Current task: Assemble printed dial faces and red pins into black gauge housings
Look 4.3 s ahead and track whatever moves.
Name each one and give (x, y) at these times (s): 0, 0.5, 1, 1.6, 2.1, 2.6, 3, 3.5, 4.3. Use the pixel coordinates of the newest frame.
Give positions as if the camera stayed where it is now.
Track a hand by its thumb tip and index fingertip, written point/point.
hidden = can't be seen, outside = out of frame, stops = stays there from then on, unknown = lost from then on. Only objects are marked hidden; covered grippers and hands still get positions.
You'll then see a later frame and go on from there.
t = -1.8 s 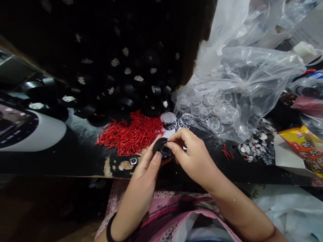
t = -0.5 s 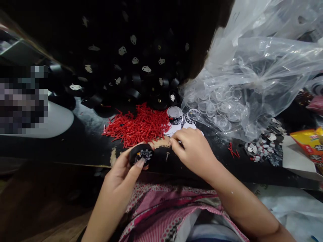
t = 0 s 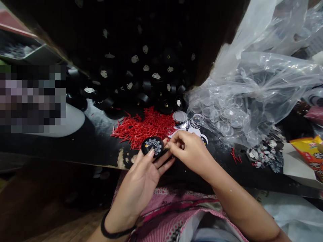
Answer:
black round gauge housing: (152, 147) (152, 152) (154, 153) (168, 145) (173, 152) (169, 149) (177, 149) (173, 156) (181, 154)
black printed dial face: (153, 147) (153, 152) (155, 153) (169, 146) (170, 148) (171, 149) (172, 152) (174, 157) (183, 152)
clear round plastic cover: hidden hidden hidden hidden hidden hidden hidden (221, 125) (183, 151)
left hand: (153, 147)/(159, 141) (152, 152)/(156, 143) (155, 156)/(156, 144) (169, 149)/(168, 139) (175, 157)/(174, 143) (170, 151)/(173, 140) (169, 149)/(177, 142) (179, 151)/(175, 146) (179, 149)/(187, 141)
right hand: (170, 142)/(172, 146) (171, 148)/(177, 152) (171, 150)/(173, 150) (175, 149)/(175, 153) (179, 153)/(182, 163) (177, 153)/(175, 152) (179, 150)/(179, 155) (220, 127)/(220, 120) (194, 150)/(187, 141)

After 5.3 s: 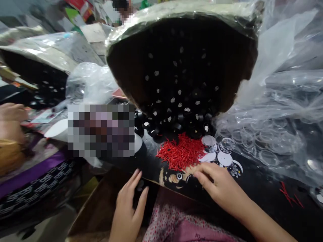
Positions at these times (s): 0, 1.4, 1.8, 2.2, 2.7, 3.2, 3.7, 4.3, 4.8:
black round gauge housing: hidden (196, 176) (194, 168) (203, 172) (202, 173) (198, 174) (207, 176) (185, 181) (186, 172)
black printed dial face: hidden (234, 169) (215, 170) (207, 175) (213, 177) (213, 178) (209, 179) (187, 182) (188, 171)
left hand: (145, 187)/(142, 171) (190, 172)/(197, 167) (190, 166)/(196, 161) (202, 177)/(203, 164) (197, 171)/(201, 167) (197, 171)/(200, 166) (203, 180)/(202, 166) (188, 184)/(187, 172) (184, 170)/(187, 163)
right hand: (199, 168)/(199, 178) (233, 158)/(231, 154) (218, 168)/(209, 164) (209, 168)/(213, 169) (217, 169)/(223, 172) (218, 169)/(224, 171) (213, 172)/(217, 174) (203, 165)/(204, 166) (200, 170)/(202, 173)

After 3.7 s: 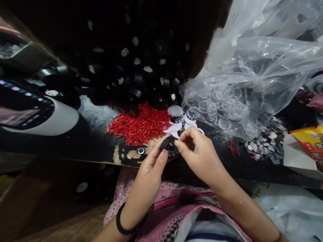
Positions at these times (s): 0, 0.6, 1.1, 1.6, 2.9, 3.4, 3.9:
black round gauge housing: (169, 147) (144, 155) (143, 145) (156, 139) (158, 148) (164, 143) (191, 145)
black printed dial face: (172, 149) (148, 156) (147, 144) (159, 139) hidden (165, 144) (189, 145)
red pointer pin: hidden hidden hidden (159, 141) hidden hidden (191, 145)
left hand: (165, 150)/(164, 138) (148, 158)/(147, 146) (140, 143)/(145, 136) (157, 144)/(156, 133) (161, 151)/(160, 142) (170, 153)/(169, 143) (183, 145)/(186, 136)
right hand: (175, 142)/(179, 143) (166, 136)/(168, 137) (163, 142)/(165, 144) (162, 143)/(163, 147) (166, 151)/(175, 162) (173, 142)/(171, 144) (223, 125)/(224, 119)

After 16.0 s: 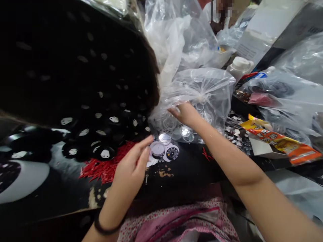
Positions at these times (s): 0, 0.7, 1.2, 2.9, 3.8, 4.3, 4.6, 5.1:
black round gauge housing: hidden hidden hidden (150, 177) (133, 159) (140, 166) (142, 164) (148, 168)
black printed dial face: hidden hidden hidden hidden hidden (163, 149) (160, 157) (150, 168)
pile of white-backed dial faces: (163, 151) (158, 150) (156, 151) stops
left hand: (149, 150)/(153, 140) (154, 149)/(152, 138) (153, 178)/(156, 166) (150, 189)/(143, 167) (133, 162)/(137, 149) (127, 160)/(140, 154) (132, 162)/(142, 155) (145, 171)/(146, 159)
right hand: (169, 110)/(170, 109) (165, 147)/(161, 143) (164, 147)/(166, 133) (150, 174)/(151, 172) (161, 149)/(158, 143) (162, 144)/(162, 144) (159, 150)/(158, 151) (150, 161)/(156, 162)

